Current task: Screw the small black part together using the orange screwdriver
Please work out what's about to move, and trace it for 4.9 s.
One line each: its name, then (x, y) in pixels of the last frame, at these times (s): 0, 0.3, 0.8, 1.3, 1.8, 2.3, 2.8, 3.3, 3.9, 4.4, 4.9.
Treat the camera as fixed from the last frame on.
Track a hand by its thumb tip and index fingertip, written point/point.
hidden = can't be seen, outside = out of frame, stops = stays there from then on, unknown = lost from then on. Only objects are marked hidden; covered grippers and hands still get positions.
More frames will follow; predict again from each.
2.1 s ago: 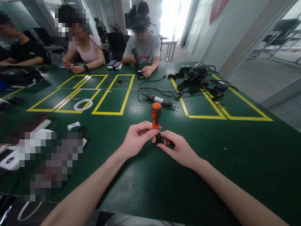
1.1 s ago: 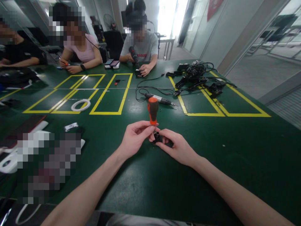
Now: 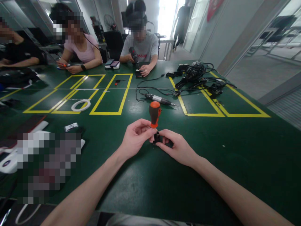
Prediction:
orange and black screwdriver: (155, 117) (155, 118) (150, 120) (155, 118) (150, 120) (149, 119) (153, 116) (151, 117) (149, 116) (153, 116) (163, 117)
small black plastic part: (159, 138) (159, 138) (158, 139) (159, 138) (159, 138) (158, 138) (159, 138) (159, 139) (157, 138) (154, 133) (151, 135)
left hand: (160, 130)/(153, 129) (159, 130)/(155, 130) (161, 133)/(153, 129) (158, 129)/(155, 130) (158, 131)/(155, 131) (160, 133)/(151, 128) (159, 131)/(153, 128) (161, 131)/(151, 130) (165, 130)/(150, 131) (163, 133)/(158, 130) (157, 145)/(154, 137)
right hand: (157, 143)/(155, 140) (157, 143)/(155, 140) (157, 143)/(155, 140) (157, 143)/(155, 139) (157, 143)/(155, 140) (157, 143)/(155, 140) (157, 143)/(155, 140) (157, 143)/(156, 140) (162, 130)/(161, 124) (154, 127)/(154, 130) (156, 127)/(156, 135)

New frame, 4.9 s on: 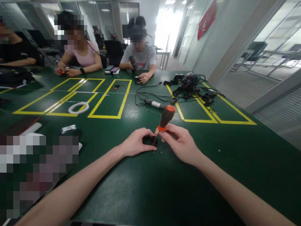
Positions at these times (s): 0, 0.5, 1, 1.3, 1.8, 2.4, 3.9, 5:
orange and black screwdriver: (165, 121) (162, 124) (177, 126) (177, 125) (178, 129) (159, 130) (158, 135) (158, 135)
dark housing with round ring: hidden hidden hidden hidden hidden hidden (204, 114) (182, 146)
left hand: (157, 150)/(153, 142) (155, 147)/(149, 141) (157, 150)/(150, 143) (156, 149)/(150, 144) (156, 148)/(149, 143) (158, 149)/(149, 147) (144, 131)/(141, 134) (147, 132)/(147, 131)
right hand: (157, 130)/(157, 138) (153, 134)/(156, 135) (159, 134)/(163, 138) (160, 136)/(162, 139) (160, 136)/(163, 139) (167, 133)/(164, 135) (207, 107)/(197, 111) (177, 153)/(174, 137)

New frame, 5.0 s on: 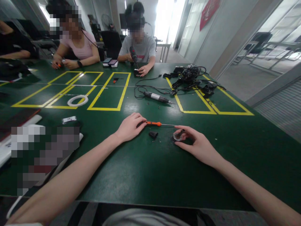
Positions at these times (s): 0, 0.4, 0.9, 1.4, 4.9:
dark housing with round ring: (180, 135) (165, 133) (207, 139) (288, 150) hidden
right hand: (175, 142)/(173, 128) (159, 140)/(156, 125) unknown

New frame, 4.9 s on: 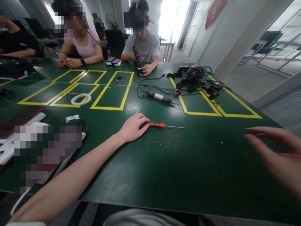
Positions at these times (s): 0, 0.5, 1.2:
right hand: (228, 137)/(224, 133) (160, 144)/(158, 146) (168, 139)/(165, 140)

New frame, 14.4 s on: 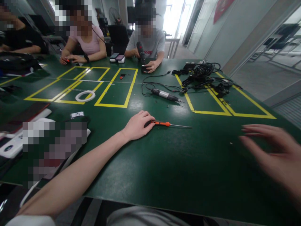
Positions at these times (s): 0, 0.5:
right hand: (244, 135)/(237, 128) (161, 129)/(158, 130)

